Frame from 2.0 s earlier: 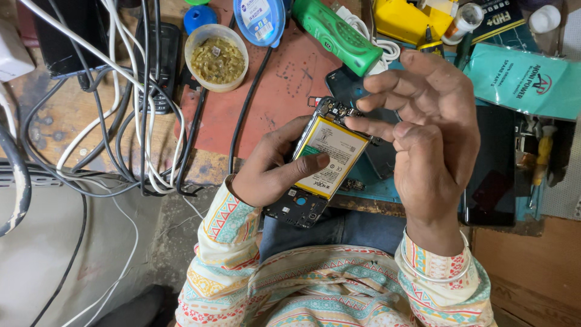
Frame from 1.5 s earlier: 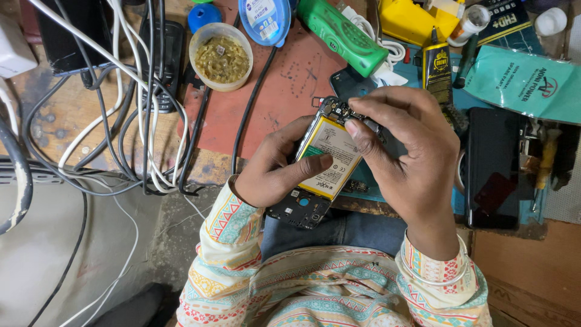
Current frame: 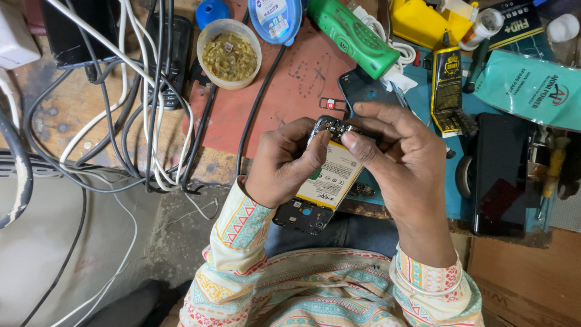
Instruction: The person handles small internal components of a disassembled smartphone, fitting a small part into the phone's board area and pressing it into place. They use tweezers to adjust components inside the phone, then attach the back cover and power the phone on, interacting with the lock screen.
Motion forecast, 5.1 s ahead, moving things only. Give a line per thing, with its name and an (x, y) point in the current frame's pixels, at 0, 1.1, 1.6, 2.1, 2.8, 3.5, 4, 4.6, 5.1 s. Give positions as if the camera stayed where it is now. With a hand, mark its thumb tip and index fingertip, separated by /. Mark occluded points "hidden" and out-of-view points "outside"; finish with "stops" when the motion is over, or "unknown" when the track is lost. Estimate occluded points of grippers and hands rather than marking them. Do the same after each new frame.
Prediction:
left hand: (327, 141)/(330, 145) (335, 151)/(333, 150) (337, 154)/(330, 153) (336, 156)/(331, 151) (334, 156)/(325, 155) (332, 159)/(328, 155) (331, 160)/(327, 157) (334, 158)/(330, 159) (322, 150)/(327, 146)
right hand: (348, 141)/(359, 109) (354, 149)/(364, 116) (350, 150)/(365, 115) (349, 154)/(365, 118) (344, 157)/(360, 119) (345, 155)/(364, 119) (348, 157)/(362, 122) (348, 151)/(367, 120) (387, 147)/(400, 133)

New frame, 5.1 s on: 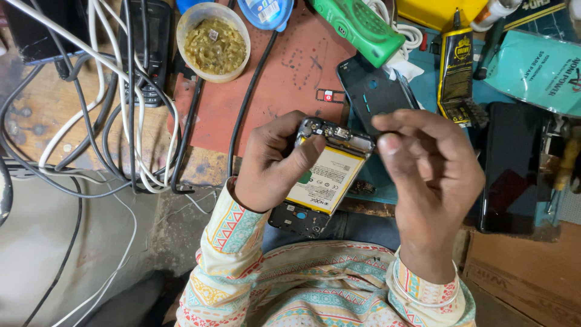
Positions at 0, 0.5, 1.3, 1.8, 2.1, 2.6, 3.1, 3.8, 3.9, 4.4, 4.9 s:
opened smartphone with exposed yellow-edged battery: (322, 178) (310, 179) (314, 171) (317, 177) (317, 183) (315, 183) (312, 183) (313, 184) (313, 184) (317, 184) (321, 184)
metal tweezers: hidden hidden hidden (461, 2) (412, 104) (405, 111) (404, 111) (404, 114) (405, 115) (471, 99) (401, 120)
left hand: (320, 143)/(326, 138) (300, 138)/(307, 136) (309, 131)/(309, 137) (318, 134)/(327, 133) (324, 142)/(336, 135) (321, 144)/(331, 133) (321, 143)/(331, 136) (320, 147)/(326, 142) (320, 147)/(326, 142) (326, 152)/(326, 148) (330, 155)/(332, 144)
right hand: (390, 140)/(404, 125) (444, 134)/(459, 122) outside outside (393, 113)/(396, 89) (385, 125)/(391, 111) (382, 124)/(387, 113) (384, 127)/(388, 115) (383, 127)/(388, 117) (446, 107)/(432, 111) (350, 157)/(387, 136)

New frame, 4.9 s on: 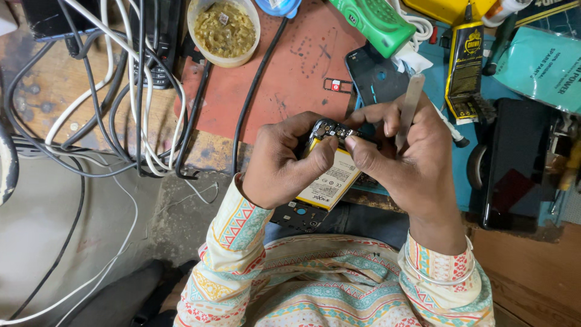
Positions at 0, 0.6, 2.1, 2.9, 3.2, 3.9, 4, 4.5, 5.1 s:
metal tweezers: (408, 114) (411, 113) (407, 136) (405, 138) (406, 140) (405, 147) stops
left hand: (334, 148)/(336, 137) (340, 149)/(340, 138) (336, 154)/(336, 145) (333, 156)/(335, 146) (335, 157)/(336, 146) (333, 161)/(331, 149) (331, 159)/(330, 150) stops
right hand: (355, 149)/(392, 131) (353, 149)/(397, 130) (349, 155)/(395, 149) (348, 152)/(394, 150) (349, 156)/(396, 152) (351, 161)/(393, 152) (349, 161)/(392, 157) stops

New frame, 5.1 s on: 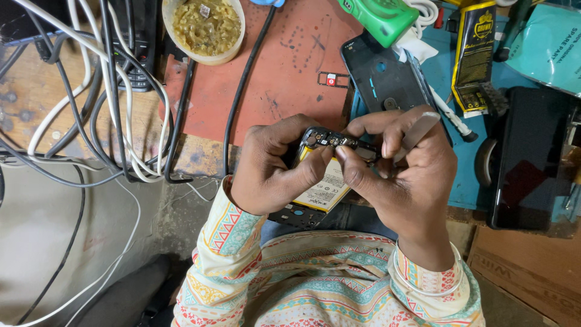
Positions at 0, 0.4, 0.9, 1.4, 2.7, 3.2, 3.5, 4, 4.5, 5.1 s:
opened smartphone with exposed yellow-edged battery: (320, 179) (342, 175) (338, 170) (340, 161) (323, 173) (321, 173) (329, 165) (327, 154) (325, 155) (321, 157)
metal tweezers: (409, 143) (452, 119) (452, 122) (471, 114) (432, 140) (431, 140) (505, 133) (389, 142) (390, 130) (383, 141)
left hand: (325, 158)/(330, 147) (316, 160)/(342, 130) (317, 141)/(339, 137) (308, 145)/(343, 121) (307, 132)/(304, 139) (307, 133)/(303, 138) (304, 121)/(305, 127) (306, 111)/(310, 114) (305, 110)/(309, 114) (302, 112)/(308, 107)
right hand: (346, 155)/(391, 153) (371, 137)/(424, 133) (372, 135)/(422, 134) (392, 118)/(445, 119) (356, 145)/(398, 151) (355, 143)/(396, 152) (457, 128)/(441, 132) (359, 138)/(378, 116) (359, 126)/(372, 107) (353, 134)/(365, 119)

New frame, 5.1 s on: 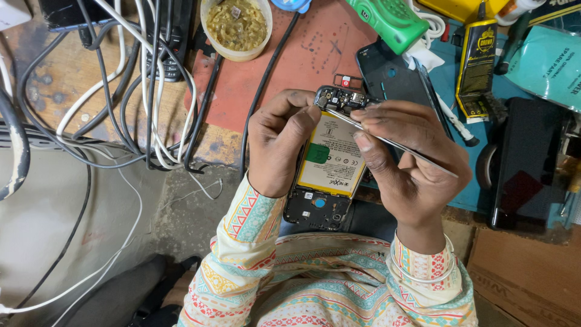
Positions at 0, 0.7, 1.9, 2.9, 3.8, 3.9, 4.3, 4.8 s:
opened smartphone with exposed yellow-edged battery: (329, 158) (326, 160) (334, 156) (341, 157) (336, 158) (337, 158) (335, 161) (323, 159)
metal tweezers: (390, 143) (384, 148) (408, 154) (399, 147) (393, 150) (397, 150) (439, 124) (439, 143)
left hand: (313, 114)/(319, 110) (310, 118)/(326, 111) (311, 111)/(330, 105) (317, 110)/(334, 102) (314, 112)/(330, 106) (314, 111)/(330, 106) (317, 114)/(332, 115) (312, 140)/(304, 78)
right hand: (362, 136)/(374, 122) (351, 135)/(363, 125) (384, 145)/(409, 127) (378, 142)/(396, 124) (366, 139)/(378, 128) (372, 139)/(386, 125) (410, 123)/(426, 101) (393, 137)/(417, 116)

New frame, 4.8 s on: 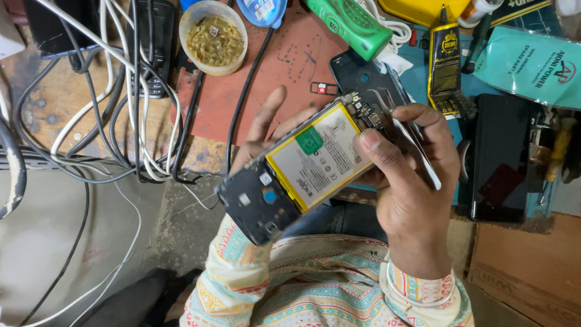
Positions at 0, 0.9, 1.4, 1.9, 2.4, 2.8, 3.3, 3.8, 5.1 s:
opened smartphone with exposed yellow-edged battery: (309, 163) (249, 120) (244, 113) (200, 96) (234, 99) (251, 105) (245, 105) (245, 106) (233, 160)
metal tweezers: (411, 141) (436, 185) (438, 183) (434, 156) (426, 162) (426, 162) (426, 162) (426, 162) hidden
black smartphone: (500, 158) (500, 158) (500, 158) (500, 158) (500, 160) (507, 166) (558, 155) (534, 156) (491, 149)
left hand: (295, 146)/(287, 88) (182, 111)/(261, 61) (181, 109)/(256, 85) (137, 92)/(214, 57) (171, 80)/(253, 59) (196, 87)/(276, 70) (191, 88)/(262, 71) (189, 88)/(262, 72) (175, 149)/(252, 125)
right hand: (373, 138)/(396, 117) (440, 191)/(457, 183) (427, 191)/(436, 190) (412, 179)/(421, 162) (456, 198)/(500, 196) (474, 194)/(556, 173) (523, 205)/outside (499, 197)/(577, 178) (360, 156)/(425, 110)

